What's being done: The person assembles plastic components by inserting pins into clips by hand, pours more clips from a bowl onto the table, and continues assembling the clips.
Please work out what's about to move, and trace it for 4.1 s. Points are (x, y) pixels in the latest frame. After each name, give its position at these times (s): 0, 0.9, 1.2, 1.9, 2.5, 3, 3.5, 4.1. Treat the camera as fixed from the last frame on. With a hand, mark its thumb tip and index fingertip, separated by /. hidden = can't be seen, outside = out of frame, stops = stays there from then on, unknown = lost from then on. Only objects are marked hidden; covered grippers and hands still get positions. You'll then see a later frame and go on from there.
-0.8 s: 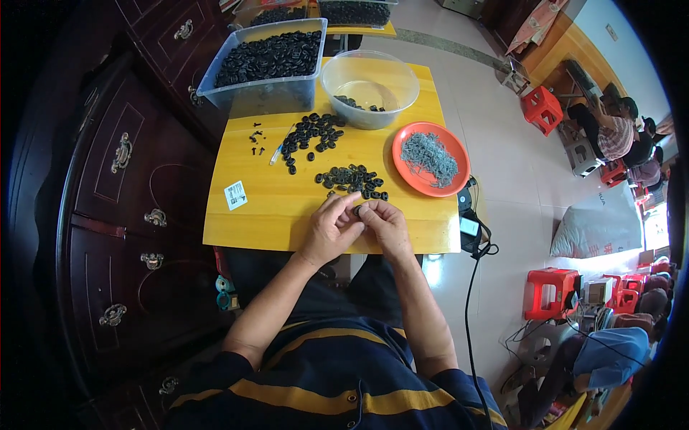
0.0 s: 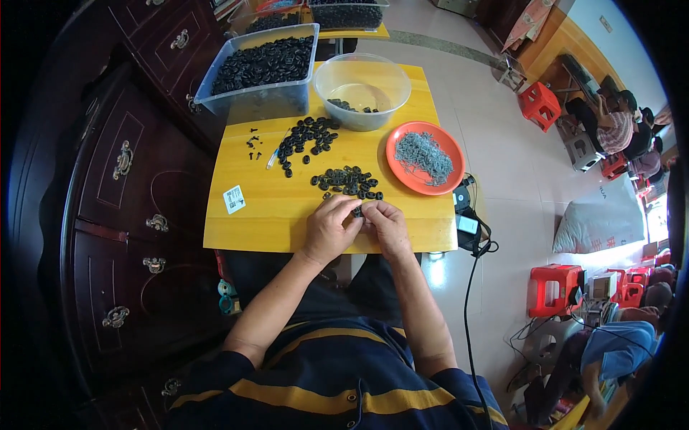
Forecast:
small black plastic clip: (357, 213) (359, 210) (359, 211) (418, 225) stops
left hand: (359, 217)/(359, 201) (358, 213)/(359, 203) (359, 213)/(359, 203) (404, 171)/(404, 169) (405, 169)/(402, 170) (372, 219)/(368, 214) (352, 225)/(348, 224) (345, 222)/(342, 228)
right hand: (366, 205)/(359, 211) (367, 205)/(363, 213) (367, 204)/(364, 213) (426, 220)/(428, 221) (393, 223)/(395, 221) (382, 217)/(373, 225) (360, 222)/(357, 230) (354, 222)/(352, 229)

